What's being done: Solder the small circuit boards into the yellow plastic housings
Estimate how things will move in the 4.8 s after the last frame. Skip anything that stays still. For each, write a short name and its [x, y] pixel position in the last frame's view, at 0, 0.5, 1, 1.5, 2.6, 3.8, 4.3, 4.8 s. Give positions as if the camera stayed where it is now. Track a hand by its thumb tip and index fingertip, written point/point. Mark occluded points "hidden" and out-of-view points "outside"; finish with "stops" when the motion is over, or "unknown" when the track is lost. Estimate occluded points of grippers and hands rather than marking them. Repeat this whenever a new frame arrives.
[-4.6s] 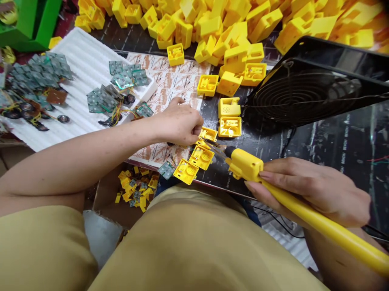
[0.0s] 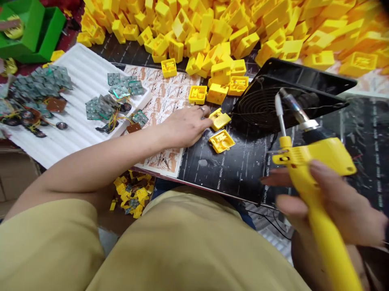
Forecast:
yellow soldering gun: [310, 160] [236, 127] [232, 134] [218, 140] [213, 128] [250, 168] [232, 175] [214, 183]
yellow plastic housing: [222, 141] [217, 145] [211, 153] [203, 162] hidden [221, 163] stops
yellow plastic housing: [219, 120] [204, 122] [190, 154] [193, 158] [199, 159] [204, 159] stops
yellow plastic housing: [198, 95] [198, 95] [198, 95] [201, 97] [183, 157] stops
left hand: [201, 129]/[206, 127] [206, 126]/[211, 119] [193, 161]/[197, 139] [197, 104]/[199, 84] [89, 16]/[81, 27] [177, 153]/[178, 153] [175, 160]/[174, 163] [176, 160]/[174, 163]
right hand: [265, 178]/[275, 160] [216, 150]/[217, 140] [215, 163]/[213, 148] [201, 168]/[198, 153] [190, 166]/[191, 142] [258, 182]/[275, 159] unknown

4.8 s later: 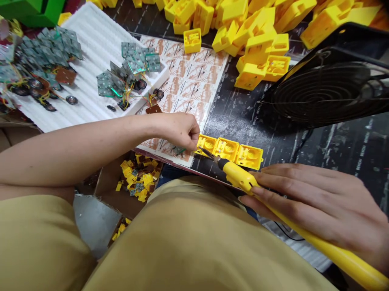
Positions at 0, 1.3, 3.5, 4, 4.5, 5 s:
yellow soldering gun: [239, 177] hidden [300, 140] [281, 113] [280, 107] [269, 115]
brown circuit board with wires: [154, 110] [154, 110] hidden [214, 105] hidden hidden
small green circuit board: hidden hidden hidden hidden [211, 131] [224, 143]
left hand: [191, 148]/[190, 151] [193, 137]/[194, 137] [156, 114]/[158, 112] [217, 103]/[206, 112] [201, 120]/[213, 106] [232, 124]/[240, 123]

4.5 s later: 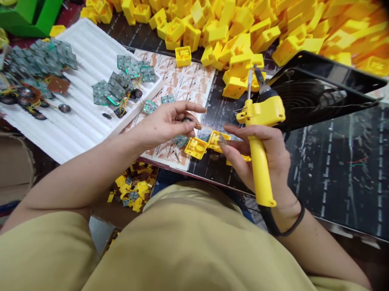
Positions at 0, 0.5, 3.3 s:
yellow soldering gun: [263, 114] [255, 120] [267, 185]
small green circuit board: [205, 136] [218, 146] hidden
left hand: [196, 126]/[207, 113] [225, 128]/[232, 127] [201, 145]/[201, 147]
right hand: [223, 149]/[235, 135] [224, 149]/[239, 138] [264, 202]/[273, 207]

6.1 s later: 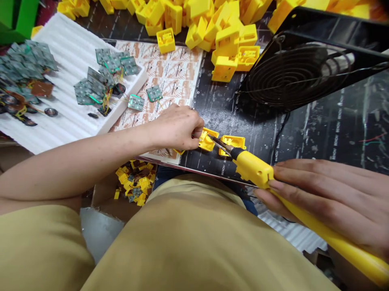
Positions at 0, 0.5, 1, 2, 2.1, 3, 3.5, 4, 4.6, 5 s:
yellow soldering gun: [254, 169] [255, 163] [257, 163] [295, 134] [300, 131] [215, 96] [249, 95] [280, 139] [254, 145] [256, 146]
yellow plastic housing: [233, 145] [233, 145] [233, 145] [233, 145] [233, 145] [204, 124] stops
left hand: [193, 138]/[191, 140] [190, 131]/[190, 135] [197, 130]/[197, 133] [197, 128]/[195, 132] [197, 128]/[196, 131] [160, 113]/[165, 113] [190, 111]/[194, 113] [193, 121]/[193, 122] stops
right hand: [256, 188]/[266, 191] [261, 178]/[284, 151] [258, 182]/[271, 182] unknown

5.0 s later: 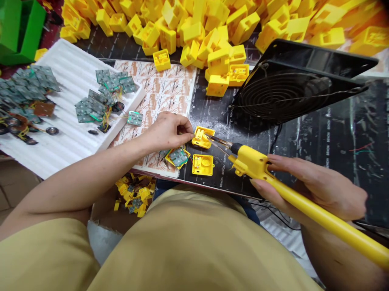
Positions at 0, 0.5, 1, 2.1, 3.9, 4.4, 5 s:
yellow soldering gun: [250, 163] [243, 166] [243, 162] [256, 149] [267, 143] [215, 110] [271, 119]
yellow plastic housing: [203, 137] [203, 137] [203, 137] [203, 137] [203, 137] [205, 135] [214, 151]
left hand: [190, 135]/[189, 137] [192, 135]/[190, 137] [191, 135]/[191, 138] [190, 136]/[191, 140] [169, 108]/[172, 110] [158, 145]/[164, 136] [203, 180]/[218, 146]
right hand: [253, 175]/[275, 154] [249, 182]/[256, 182] [253, 181]/[259, 183] [268, 158]/[274, 131] [250, 175]/[246, 156] [204, 146]/[201, 134] [226, 158]/[228, 144]

